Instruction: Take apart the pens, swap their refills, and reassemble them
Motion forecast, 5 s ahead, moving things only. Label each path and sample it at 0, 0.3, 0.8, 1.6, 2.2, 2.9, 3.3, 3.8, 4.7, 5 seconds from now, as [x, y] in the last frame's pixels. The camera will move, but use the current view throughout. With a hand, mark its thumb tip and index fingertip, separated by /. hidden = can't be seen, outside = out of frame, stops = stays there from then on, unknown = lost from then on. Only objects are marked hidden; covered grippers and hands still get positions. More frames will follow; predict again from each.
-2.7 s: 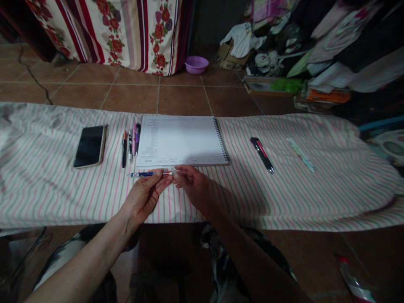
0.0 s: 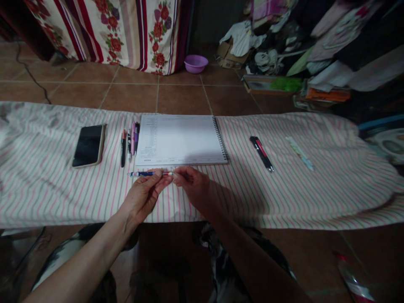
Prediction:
blue patterned pen: [153, 173] [153, 173] [153, 173] [153, 173] [153, 173] [153, 173] [153, 173] [154, 174] [164, 165] [165, 166]
left hand: [161, 173]/[163, 172] [161, 174]/[163, 173] [160, 174]/[163, 173] [161, 173]/[163, 173] [162, 173]/[163, 173] [163, 173]/[163, 173] [163, 173]/[163, 173] [162, 173]/[163, 170] [141, 166]/[155, 163] [143, 167]/[157, 162]
right hand: [174, 175]/[173, 175] [175, 175]/[174, 176] [175, 175]/[174, 175] [174, 176]/[174, 175] [174, 176]/[174, 176] [175, 176]/[174, 177] [174, 176]/[174, 177] [176, 174]/[175, 174] [189, 162]/[188, 162] [189, 160]/[189, 158]

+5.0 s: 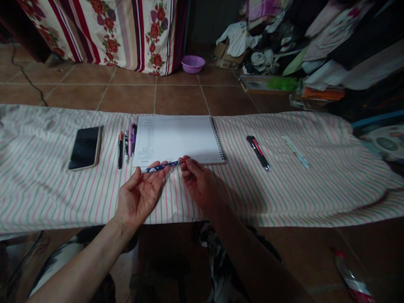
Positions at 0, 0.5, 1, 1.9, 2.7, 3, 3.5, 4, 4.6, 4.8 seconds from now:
blue patterned pen: [162, 167] [164, 166] [166, 168] [168, 173] [234, 158] [227, 158] [206, 164] [198, 162] [183, 161] [185, 160]
left hand: [140, 168]/[155, 163] [142, 170]/[155, 164] [149, 173]/[156, 166] [154, 179]/[162, 170] [177, 178]/[181, 174] [190, 187]/[196, 175] [183, 189]/[186, 175] [177, 188]/[177, 175] [161, 187]/[161, 174] [161, 187]/[162, 174]
right hand: [186, 161]/[187, 159] [185, 159]/[185, 158] [186, 160]/[185, 159] [188, 160]/[192, 157] [212, 148]/[208, 153] [207, 151]/[203, 158] [187, 161]/[188, 162] [180, 159]/[180, 162] [166, 160]/[167, 163] [168, 158]/[169, 161]

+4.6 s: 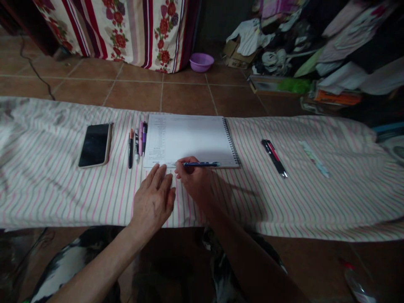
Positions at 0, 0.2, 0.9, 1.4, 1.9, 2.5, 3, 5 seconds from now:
blue patterned pen: [196, 164] [199, 163] [198, 161] [196, 161] [195, 162] [199, 160] [205, 159] [297, 152]
right hand: [178, 162]/[179, 164] [181, 160]/[181, 163] [180, 160]/[181, 165] [180, 161]/[180, 166] [180, 162]/[179, 167] [181, 161]/[181, 166] [186, 158]/[186, 163] [294, 164]/[293, 161]

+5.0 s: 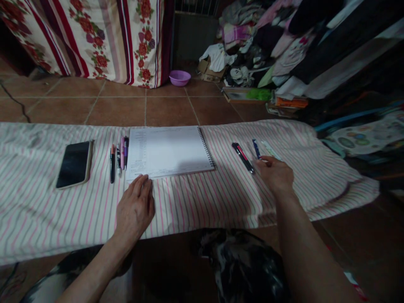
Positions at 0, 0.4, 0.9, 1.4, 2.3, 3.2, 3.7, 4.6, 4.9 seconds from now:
blue patterned pen: [258, 151] [248, 152] [245, 154] stops
black pen with rose-gold end: [112, 164] [112, 164] [112, 164] [112, 164] [112, 164] [113, 163] [111, 166] [150, 175] [158, 181]
left hand: [151, 194]/[152, 181] [150, 194]/[153, 181] [149, 195]/[152, 181] [149, 195]/[153, 181] [146, 192]/[150, 180] [118, 177]/[116, 169] [108, 181]/[106, 173] [134, 186]/[136, 182] [138, 187]/[144, 185]
right hand: [258, 161]/[258, 159] [251, 160]/[252, 159] [251, 160]/[251, 161] [251, 160]/[251, 161] [192, 165]/[189, 163] [180, 176]/[178, 173] [180, 175]/[178, 174] [173, 170]/[172, 170] [175, 176]/[171, 172]

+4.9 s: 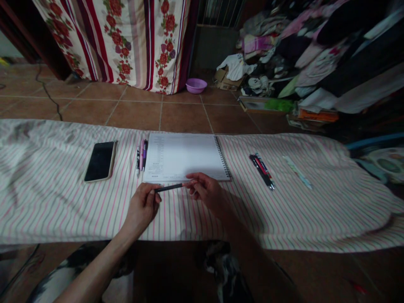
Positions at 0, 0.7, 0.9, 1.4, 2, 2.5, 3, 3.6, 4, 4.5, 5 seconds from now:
black pen with rose-gold end: [173, 186] [177, 176] [172, 178] [168, 177] [166, 178] [168, 179] [166, 180] [165, 178] [166, 180] [174, 188] [180, 188]
left hand: [154, 190]/[160, 188] [159, 179]/[157, 170] [159, 178]/[158, 171] [166, 179]/[167, 173] [166, 178]/[168, 173] [170, 182]/[172, 175] [167, 181]/[169, 174] [167, 181]/[168, 174] [168, 183]/[170, 175] [174, 190]/[181, 183] [180, 193]/[181, 190]
right hand: [190, 183]/[186, 178] [191, 180]/[188, 180] [184, 187]/[182, 184] [175, 192]/[170, 188] [173, 195]/[175, 193] [173, 201]/[178, 198] [174, 205]/[177, 198] [174, 203]/[178, 196] [174, 205]/[179, 199] [185, 180]/[184, 176] [187, 178]/[187, 174]

